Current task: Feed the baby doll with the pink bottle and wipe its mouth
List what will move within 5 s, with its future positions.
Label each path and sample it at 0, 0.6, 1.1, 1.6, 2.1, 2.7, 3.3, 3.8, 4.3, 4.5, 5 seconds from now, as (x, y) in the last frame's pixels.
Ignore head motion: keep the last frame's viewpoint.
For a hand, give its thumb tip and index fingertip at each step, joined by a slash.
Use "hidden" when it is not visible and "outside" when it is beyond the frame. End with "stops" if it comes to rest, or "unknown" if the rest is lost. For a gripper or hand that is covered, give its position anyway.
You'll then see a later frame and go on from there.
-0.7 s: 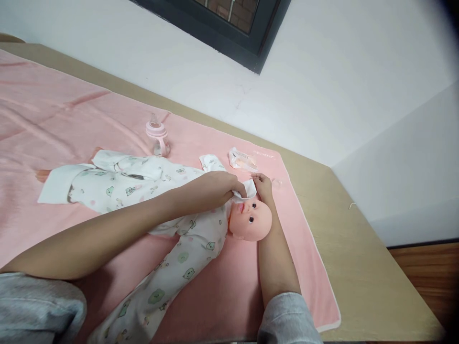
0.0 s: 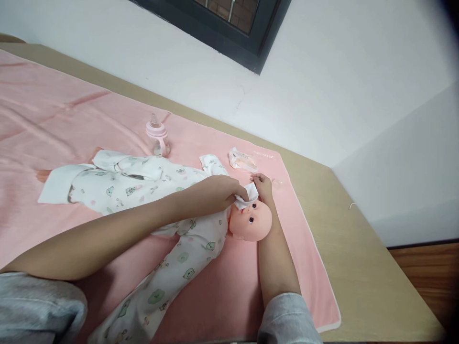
pink baby bottle: (157, 137) (157, 137) (157, 137) (157, 137) (157, 137) (152, 135) (155, 135) (156, 134) (176, 115) (204, 125) (227, 151)
clear bottle cap: (278, 183) (278, 183) (278, 183) (278, 183) (278, 183) (278, 183) (277, 184) (276, 184) (284, 175) (298, 152) (263, 131)
white wipe: (247, 195) (234, 165) (224, 166) (233, 165) (260, 170) (244, 157) stops
left hand: (228, 197)/(245, 208) (219, 172)/(237, 177) (213, 164)/(226, 167) (215, 158)/(221, 154) (155, 106)/(145, 89) (155, 140)/(155, 131) (159, 144)/(160, 130) (160, 140)/(158, 125) (183, 126)/(179, 96) (204, 140)/(205, 107) (228, 166)/(235, 135)
right hand: (254, 178)/(251, 176) (265, 164)/(261, 161) (244, 180)/(224, 177) (251, 171)/(245, 182) (267, 167)/(263, 165) (248, 166)/(250, 155) (279, 172)/(276, 166) (273, 183)/(286, 179) (278, 171)/(291, 172) (290, 152)/(306, 148) (244, 151)/(262, 120)

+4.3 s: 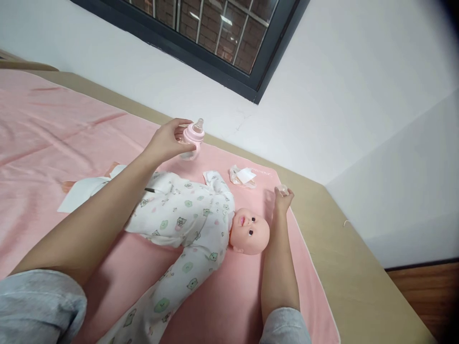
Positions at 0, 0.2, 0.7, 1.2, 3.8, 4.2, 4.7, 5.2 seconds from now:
pink baby bottle: (191, 140) (215, 149) (234, 171) (242, 173) (284, 195) stops
clear bottle cap: (281, 191) (291, 172) (259, 163) (258, 164) (293, 190) stops
left hand: (195, 147)/(193, 123) (212, 160)/(215, 133) (232, 182)/(239, 157) (237, 183)/(243, 155) unknown
right hand: (276, 187)/(287, 189) (285, 171)/(299, 168) (247, 171)/(262, 147) (233, 177)/(265, 144) (285, 198)/(299, 191) (290, 199)/(303, 195) (290, 200)/(303, 196) (287, 198)/(303, 193)

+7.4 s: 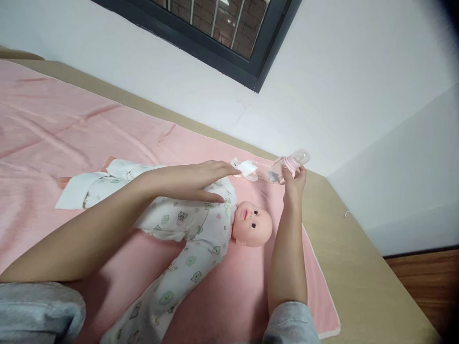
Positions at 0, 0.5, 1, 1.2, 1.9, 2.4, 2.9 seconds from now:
pink baby bottle: (286, 167) (258, 166) (240, 166) (237, 167) (194, 141) (173, 144) (169, 147)
clear bottle cap: (301, 158) (278, 151) (260, 157) (258, 158) (307, 164) (282, 195) (280, 195)
left hand: (222, 199)/(241, 175) (244, 186)/(248, 146) (239, 182)/(250, 154) (237, 179)/(247, 153) (196, 150)/(201, 130) (178, 151)/(175, 133) (179, 154)/(168, 137)
right hand: (284, 166)/(295, 162) (254, 171)/(267, 150) (228, 175)/(260, 139) (238, 171)/(271, 137) (299, 165)/(318, 157) (276, 191)/(288, 190) (285, 189)/(288, 191)

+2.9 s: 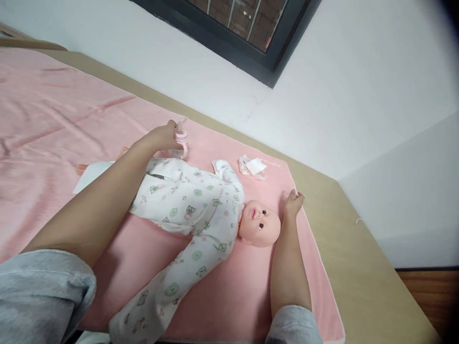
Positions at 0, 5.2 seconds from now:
right hand: (294, 190)/(297, 192) (216, 197)/(218, 192)

